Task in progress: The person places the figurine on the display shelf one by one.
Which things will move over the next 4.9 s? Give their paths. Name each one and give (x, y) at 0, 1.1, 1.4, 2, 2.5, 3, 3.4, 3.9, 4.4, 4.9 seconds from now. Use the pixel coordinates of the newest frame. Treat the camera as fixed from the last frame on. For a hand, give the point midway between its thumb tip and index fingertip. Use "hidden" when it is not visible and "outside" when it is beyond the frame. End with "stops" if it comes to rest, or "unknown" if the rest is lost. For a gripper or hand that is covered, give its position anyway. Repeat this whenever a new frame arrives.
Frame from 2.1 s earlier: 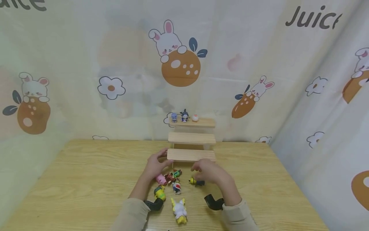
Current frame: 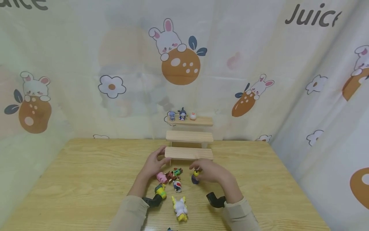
yellow minion figurine with dark blue cape: (195, 176) (200, 185) (204, 189) (201, 183) (200, 174) (200, 175) (199, 174) (200, 174) (200, 164) (206, 135)
right hand: (198, 172) (198, 171) (204, 180) (207, 182) (204, 171) (203, 171) (204, 172) (205, 170) (207, 160) (212, 131)

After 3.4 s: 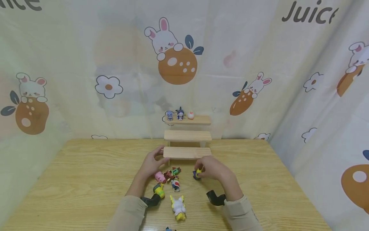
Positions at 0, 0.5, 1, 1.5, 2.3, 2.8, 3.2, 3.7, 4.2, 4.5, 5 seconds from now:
yellow minion figurine with dark blue cape: (197, 173) (198, 173) (199, 163) (204, 134) (201, 115) stops
right hand: (202, 171) (203, 169) (205, 159) (210, 130) (208, 111) (207, 111) (207, 112) (208, 111) (206, 117) (192, 146) (181, 173)

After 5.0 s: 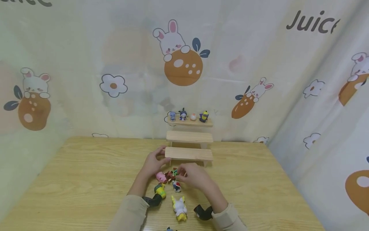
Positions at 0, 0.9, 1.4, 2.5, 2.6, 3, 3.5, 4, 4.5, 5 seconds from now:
beige figurine with red and blue details: (176, 186) (177, 182) (182, 179) (191, 160) (193, 159) (191, 156) (189, 159) (185, 160) (178, 134) (175, 131)
right hand: (183, 174) (182, 179) (187, 177) (191, 157) (192, 155) (193, 153) (193, 157) (191, 156) (183, 131) (179, 126)

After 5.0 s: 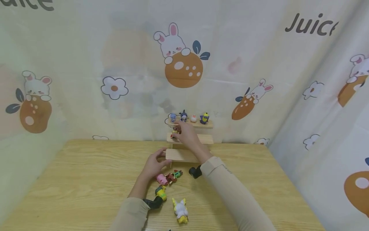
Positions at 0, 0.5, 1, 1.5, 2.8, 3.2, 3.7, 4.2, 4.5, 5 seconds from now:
green figurine with red-brown hair: (174, 176) (174, 176) (174, 176) (174, 176) (173, 176) (173, 177) (175, 178) (176, 178) (179, 176) (184, 171)
right hand: (179, 127) (179, 129) (179, 128) (186, 136) (178, 175) (179, 174) (181, 177) (181, 175) (183, 175) (188, 171)

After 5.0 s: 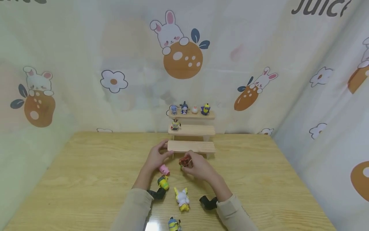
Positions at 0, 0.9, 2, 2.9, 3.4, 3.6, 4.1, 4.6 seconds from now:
green figurine with red-brown hair: (185, 162) (186, 164) (190, 137) (188, 122) stops
right hand: (189, 162) (190, 163) (195, 135) (193, 119) stops

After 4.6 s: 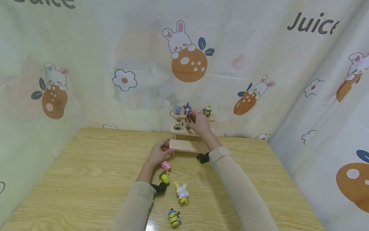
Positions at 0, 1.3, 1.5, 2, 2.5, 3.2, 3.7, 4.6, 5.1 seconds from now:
pink figurine: (166, 166) (166, 166) (166, 165) (170, 164) (172, 165) (183, 163) (185, 165) (199, 131) (200, 127)
right hand: (194, 118) (173, 163) (172, 165) (177, 165) (177, 164) (187, 163) (189, 165) (202, 130) (201, 127)

